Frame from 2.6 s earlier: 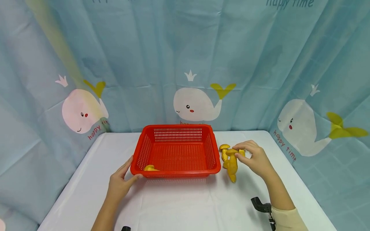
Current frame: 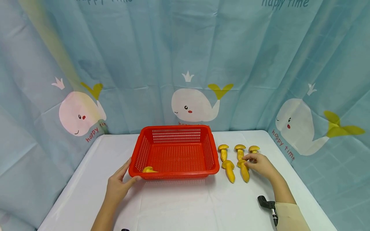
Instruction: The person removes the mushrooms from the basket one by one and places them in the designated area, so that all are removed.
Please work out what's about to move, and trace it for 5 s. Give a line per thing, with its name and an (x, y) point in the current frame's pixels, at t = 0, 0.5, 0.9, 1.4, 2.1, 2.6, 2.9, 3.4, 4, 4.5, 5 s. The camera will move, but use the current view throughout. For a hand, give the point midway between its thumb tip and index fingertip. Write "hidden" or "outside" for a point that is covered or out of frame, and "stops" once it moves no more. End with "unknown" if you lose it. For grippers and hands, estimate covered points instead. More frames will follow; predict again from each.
right hand: (241, 162) (241, 162) (242, 158) (233, 155) (203, 147) (185, 147) (174, 148) (158, 152) (141, 156) (138, 162) (140, 166)

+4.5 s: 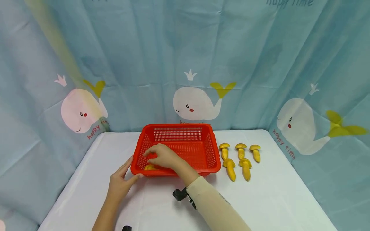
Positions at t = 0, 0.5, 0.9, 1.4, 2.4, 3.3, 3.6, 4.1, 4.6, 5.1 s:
yellow mushroom: (150, 167) (150, 167) (149, 168) (150, 168) (152, 167) (162, 156) (167, 157) (177, 162) (192, 164) (206, 164)
right hand: (141, 160) (142, 164) (142, 167) (144, 168) (145, 165) (154, 148) (160, 148) (171, 152) (187, 154) (203, 154)

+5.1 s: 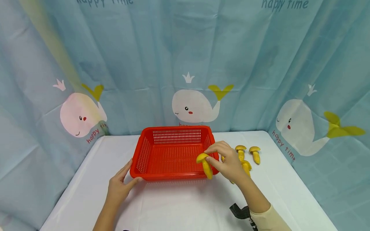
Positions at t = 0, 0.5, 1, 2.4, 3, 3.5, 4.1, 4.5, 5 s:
yellow mushroom: (205, 166) (219, 165) (230, 162) (255, 161) (258, 165) (261, 169) (262, 171) stops
right hand: (202, 156) (218, 156) (228, 155) (253, 153) (255, 157) (258, 160) stops

